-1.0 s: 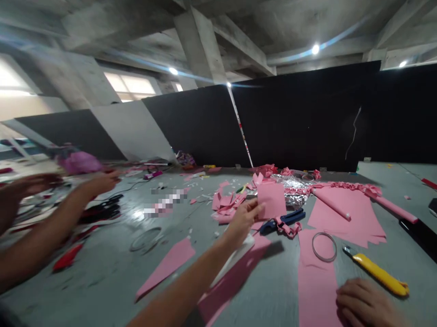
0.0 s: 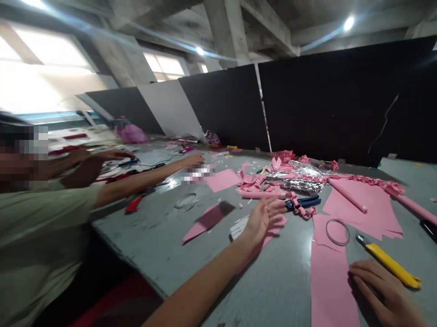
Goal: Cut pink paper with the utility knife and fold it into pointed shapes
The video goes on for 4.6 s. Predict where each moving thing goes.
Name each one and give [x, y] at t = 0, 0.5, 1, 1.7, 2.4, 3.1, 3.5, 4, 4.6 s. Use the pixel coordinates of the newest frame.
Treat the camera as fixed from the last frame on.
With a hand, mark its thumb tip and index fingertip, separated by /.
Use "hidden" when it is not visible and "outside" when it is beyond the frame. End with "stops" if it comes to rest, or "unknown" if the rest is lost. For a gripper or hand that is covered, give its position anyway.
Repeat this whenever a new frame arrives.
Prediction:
small pink paper square: [223, 180] [200, 191] stops
stack of pink paper squares: [332, 286] [332, 286] [332, 286] [335, 301] [335, 311] [335, 316] [336, 304] [340, 297] [325, 252]
black smartphone: [430, 230] [430, 230] [430, 230] [430, 230] [430, 230] [430, 230] [430, 230] [430, 230] outside
left hand: [281, 195]/[284, 197] [308, 233]/[305, 237] [311, 244]/[307, 243] [330, 310]/[333, 254] outside/[332, 259] outside/[332, 259] [330, 312]/[333, 278] [320, 320]/[340, 299] [295, 246]/[321, 242]
right hand: [358, 284]/[349, 271] [358, 284]/[349, 271] [356, 282]/[347, 272] [348, 295]/[338, 262] [344, 318]/[333, 269] outside/[328, 271] [347, 299]/[334, 273] [415, 243]/[415, 227] outside

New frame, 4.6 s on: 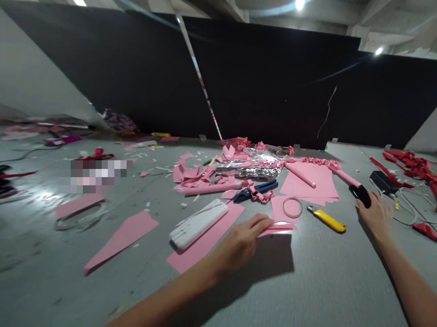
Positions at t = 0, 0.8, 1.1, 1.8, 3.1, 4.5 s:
stack of pink paper squares: [279, 228] [276, 219] [276, 220] [275, 219] [275, 219] [271, 210]
left hand: [251, 231]/[275, 221] [258, 221]/[276, 220] [256, 222]/[276, 220] [256, 220]/[274, 219] [256, 221]/[274, 219] [253, 215]/[270, 209]
right hand: [359, 199]/[367, 191] [361, 199]/[370, 193] [366, 197]/[372, 194] [371, 192]/[375, 188] [364, 201]/[365, 194] [361, 192]/[363, 186]

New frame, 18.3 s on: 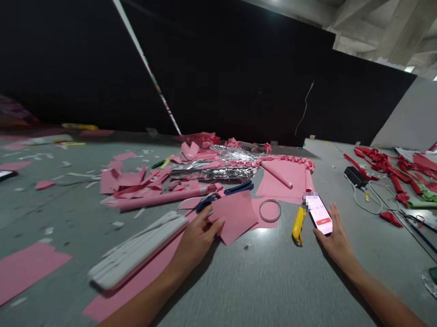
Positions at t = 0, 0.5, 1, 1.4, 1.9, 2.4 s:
black smartphone: [320, 214] [319, 215] [326, 216] [328, 202] [327, 191] [327, 189]
right hand: [317, 226]/[330, 203] [318, 226]/[328, 204] [327, 227]/[335, 204] [326, 211]/[335, 192] [324, 196]/[332, 183] [322, 205]/[321, 196]

